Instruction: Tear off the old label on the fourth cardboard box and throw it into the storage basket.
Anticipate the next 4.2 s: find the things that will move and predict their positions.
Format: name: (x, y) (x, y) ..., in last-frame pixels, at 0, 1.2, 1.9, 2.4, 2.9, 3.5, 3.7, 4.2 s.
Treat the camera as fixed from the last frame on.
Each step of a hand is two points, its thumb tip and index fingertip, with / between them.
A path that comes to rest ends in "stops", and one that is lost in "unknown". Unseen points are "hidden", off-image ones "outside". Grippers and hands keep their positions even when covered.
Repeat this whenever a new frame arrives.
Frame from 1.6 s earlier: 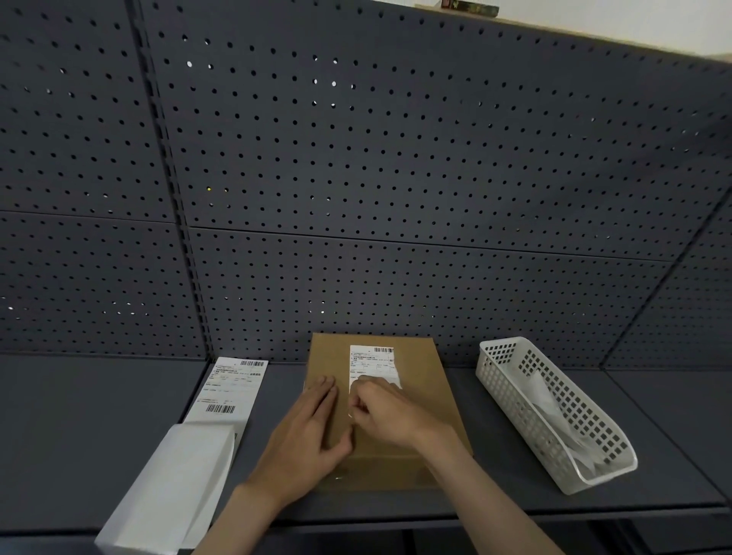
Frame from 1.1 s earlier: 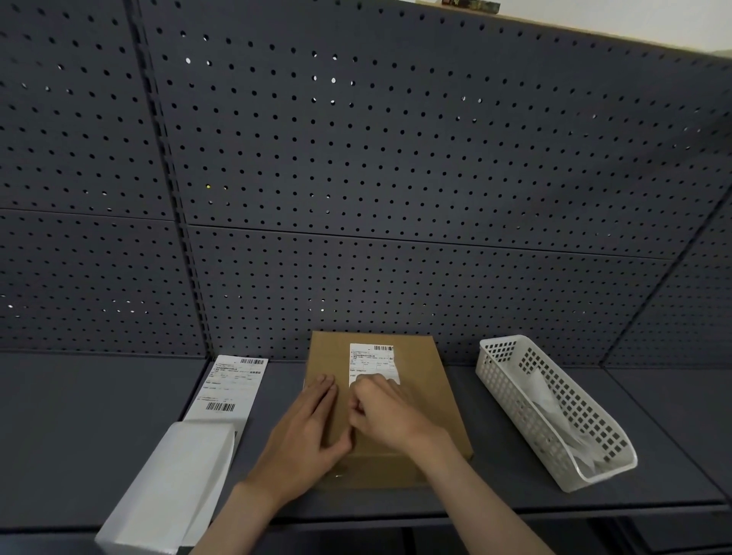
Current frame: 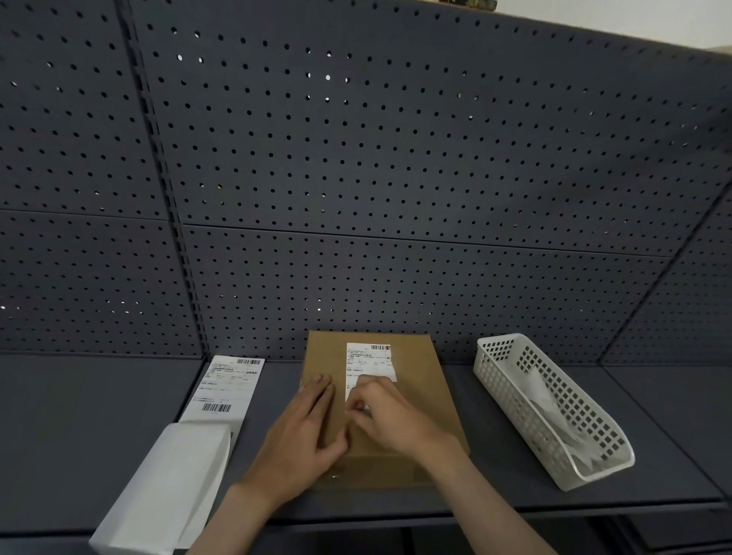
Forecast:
right hand: (348, 408)/(349, 408) (349, 403)/(351, 401) (349, 413)/(357, 413) (348, 408)/(351, 411) (351, 400)/(355, 407) (344, 406)/(351, 392) (351, 401)/(354, 408) (356, 414)/(351, 414)

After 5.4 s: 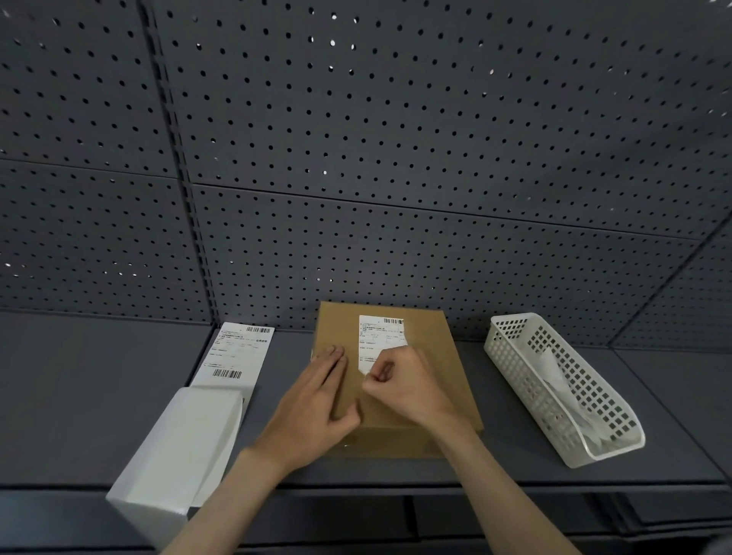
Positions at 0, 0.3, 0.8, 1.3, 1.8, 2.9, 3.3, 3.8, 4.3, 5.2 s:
right hand: (369, 383)/(370, 387) (367, 388)/(365, 391) (367, 378)/(366, 380) (373, 370)/(373, 376) (372, 376)/(372, 385) (367, 375)/(369, 386) (372, 362)/(370, 375) (366, 369)/(365, 376) (390, 350)/(388, 359) (393, 368)/(398, 374)

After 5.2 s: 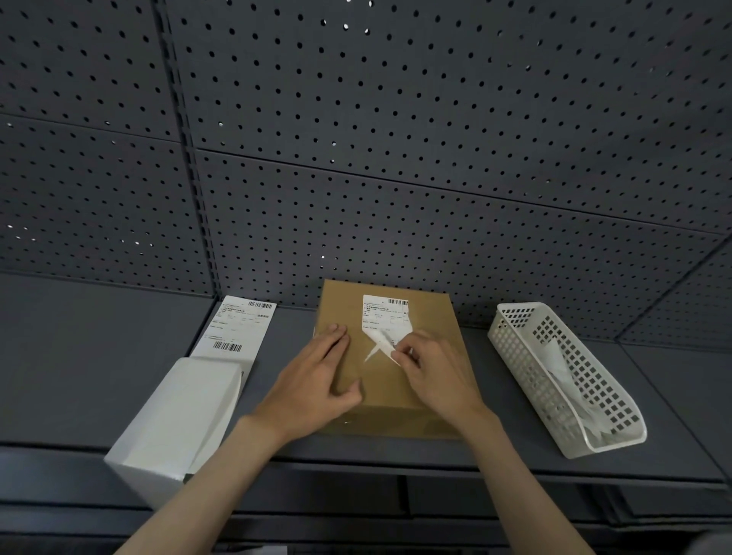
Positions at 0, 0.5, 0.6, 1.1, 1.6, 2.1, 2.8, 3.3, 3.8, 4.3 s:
right hand: (395, 349)/(399, 356) (385, 362)/(389, 350) (380, 368)/(374, 364) (372, 360)/(373, 366) (373, 359)/(380, 369) (370, 358)/(373, 364) (370, 357)/(375, 366) (373, 355)/(374, 357) (369, 357)/(375, 365) (370, 356)/(372, 363)

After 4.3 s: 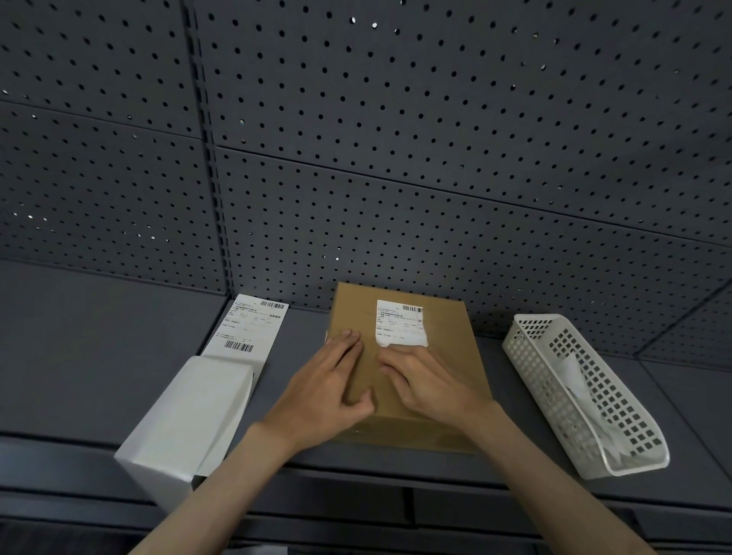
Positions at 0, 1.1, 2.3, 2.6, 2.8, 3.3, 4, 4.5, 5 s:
white shipping label: (401, 334) (401, 333) (399, 332) (399, 328) (398, 325) (394, 329) (386, 321) (392, 318) (400, 349)
right hand: (384, 363)/(385, 371) (384, 369)/(385, 368) (410, 367)/(397, 367) (390, 358)/(386, 367) (394, 366)/(394, 369) (402, 357)/(399, 357) (380, 336)/(388, 329) (390, 332)/(400, 349) (400, 316)/(411, 337)

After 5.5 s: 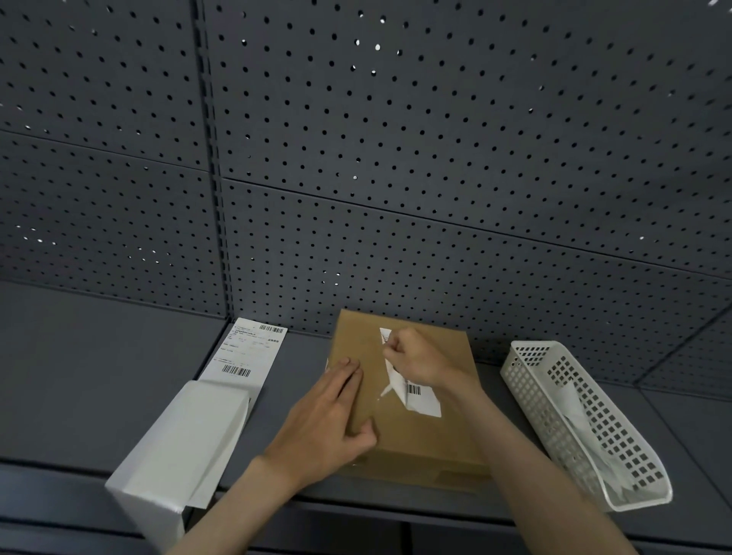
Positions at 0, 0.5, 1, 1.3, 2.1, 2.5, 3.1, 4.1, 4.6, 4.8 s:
white shipping label: (403, 380) (404, 383) (409, 370) (409, 373) (405, 382) (406, 384) (409, 395) (417, 414) (419, 421) (420, 424)
right hand: (390, 349)/(397, 360) (400, 360)/(408, 371) (412, 339)/(400, 312) (415, 337)/(412, 337) (430, 396)/(425, 386) (426, 405)/(420, 399) (431, 418)/(420, 420) (440, 450)/(431, 449) (446, 456)/(436, 453) (447, 458)/(439, 457)

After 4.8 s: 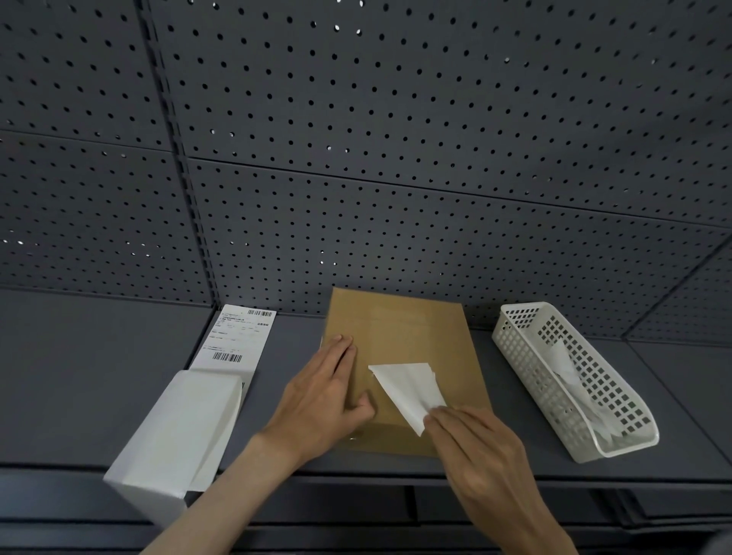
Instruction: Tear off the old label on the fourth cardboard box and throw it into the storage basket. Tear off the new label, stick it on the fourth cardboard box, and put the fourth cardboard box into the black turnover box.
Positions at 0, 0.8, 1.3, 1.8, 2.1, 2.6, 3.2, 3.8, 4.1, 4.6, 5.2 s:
white shipping label: (411, 391) (427, 411) (455, 436) (669, 377) (587, 370) (576, 383) (588, 381) (569, 384) stops
strip of labels with white backing paper: (208, 388) (208, 388) (208, 388) (208, 388) (208, 388) (208, 388) (208, 388) (208, 388) (208, 388) (193, 416) (168, 436)
left hand: (372, 388)/(356, 331) (373, 389)/(356, 331) (373, 388)/(354, 331) (370, 389)/(353, 333) (372, 389)/(354, 333) (371, 396)/(354, 336) (365, 403)/(350, 340) (311, 384)/(308, 345) (182, 433)/(184, 414) (141, 484)/(148, 465) (137, 391)/(129, 433)
right hand: (440, 421)/(432, 421) (468, 447)/(459, 443) (508, 483)/(488, 474) (699, 372)/(708, 382) (574, 380)/(604, 368) (566, 385)/(581, 381) (567, 384)/(600, 373) (446, 359)/(445, 344) (296, 404)/(295, 415) (189, 466)/(193, 419) (176, 479)/(171, 488)

